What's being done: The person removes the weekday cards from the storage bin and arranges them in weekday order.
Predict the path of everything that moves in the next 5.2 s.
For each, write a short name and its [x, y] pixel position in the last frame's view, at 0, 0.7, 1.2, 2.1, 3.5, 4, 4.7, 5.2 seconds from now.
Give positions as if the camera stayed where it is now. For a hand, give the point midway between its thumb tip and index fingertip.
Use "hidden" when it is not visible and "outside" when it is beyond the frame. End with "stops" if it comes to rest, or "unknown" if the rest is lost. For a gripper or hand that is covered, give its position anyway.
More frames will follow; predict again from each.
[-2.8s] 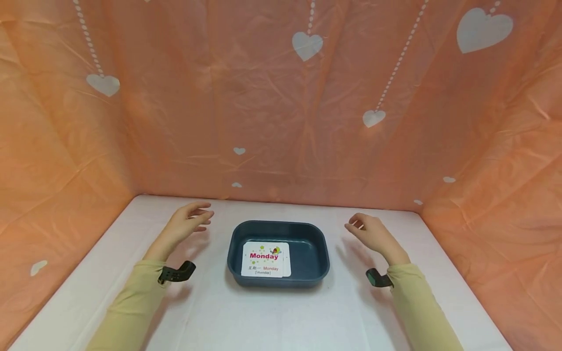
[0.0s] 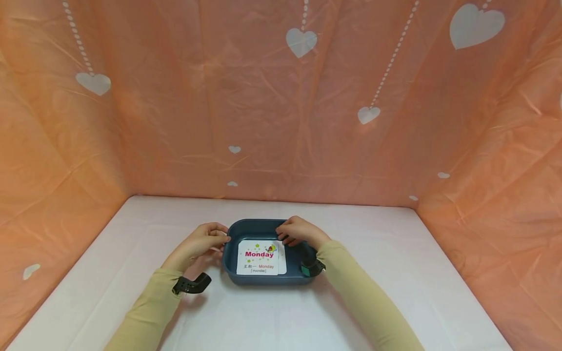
Monday card: [258, 257] [258, 257] [257, 257] [255, 259] [251, 257] [254, 257] [261, 253] [275, 240]
right hand: [272, 232] [273, 238] [273, 242] [271, 248] [265, 243] [266, 242] [270, 237] [285, 224]

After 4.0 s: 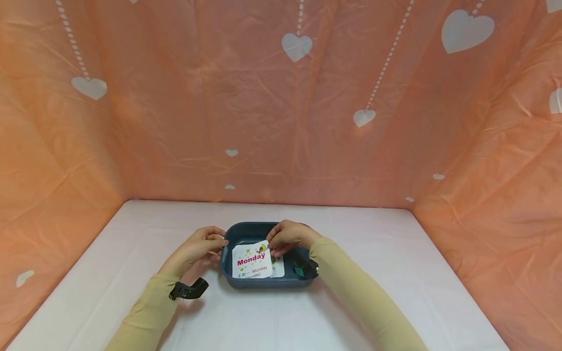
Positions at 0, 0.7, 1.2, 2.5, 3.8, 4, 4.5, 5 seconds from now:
Monday card: [252, 260] [259, 256] [273, 243] [339, 232] [330, 242] [328, 239] stops
dark blue storage bin: [270, 254] [270, 255] [269, 255] [260, 254] stops
left hand: [223, 239] [223, 239] [222, 240] [212, 238] stops
right hand: [263, 245] [268, 240] [283, 226] [350, 221] [339, 233] [337, 231] stops

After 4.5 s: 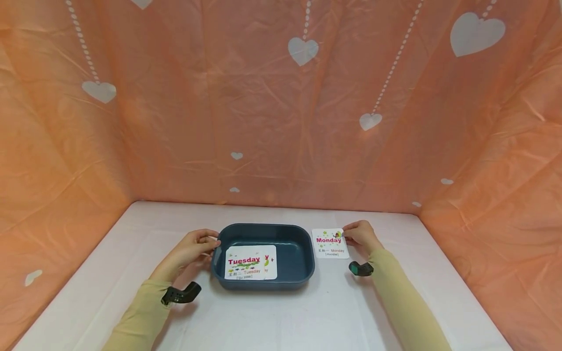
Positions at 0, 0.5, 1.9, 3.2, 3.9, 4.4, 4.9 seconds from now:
right hand: [340, 233] [339, 234] [337, 220] [268, 226] [256, 243] [257, 247] [255, 249]

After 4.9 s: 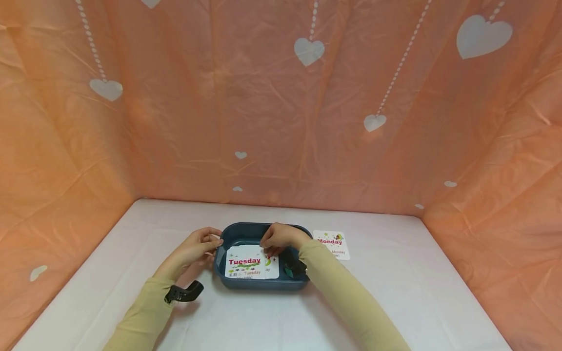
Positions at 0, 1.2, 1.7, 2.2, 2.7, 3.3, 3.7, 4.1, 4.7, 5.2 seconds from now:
Tuesday card: [245, 263] [245, 263] [245, 263] [246, 261] [247, 261] [254, 259] [259, 256] [270, 242] [289, 237] [323, 229]
right hand: [258, 248] [259, 249] [260, 248] [260, 248] [260, 247] [266, 245] [269, 240] [279, 226] [300, 219] [331, 212]

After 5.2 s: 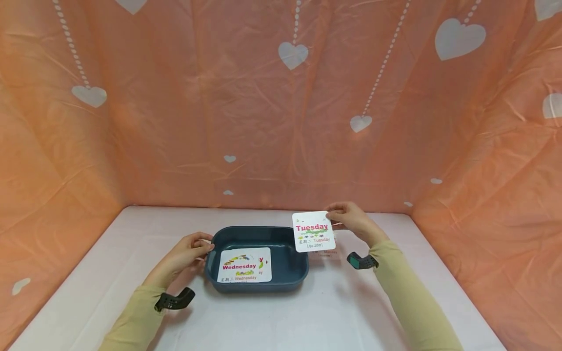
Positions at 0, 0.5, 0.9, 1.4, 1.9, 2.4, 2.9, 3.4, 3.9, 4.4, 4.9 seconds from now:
Tuesday card: [313, 231] [341, 232] [357, 237] [361, 244] [358, 245] stops
right hand: [321, 214] [349, 216] [364, 223] [368, 231] [365, 235] [365, 237] [365, 237] [364, 238] [365, 238] [364, 234] [348, 222]

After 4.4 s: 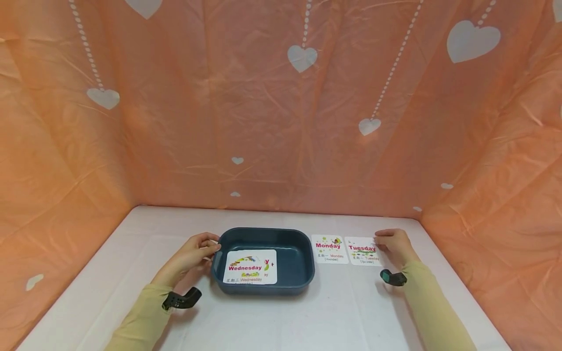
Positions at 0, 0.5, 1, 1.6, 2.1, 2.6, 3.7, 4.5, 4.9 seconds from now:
right hand: [372, 238] [355, 226] [332, 217] [289, 225] [269, 236] [262, 238] [258, 249] stops

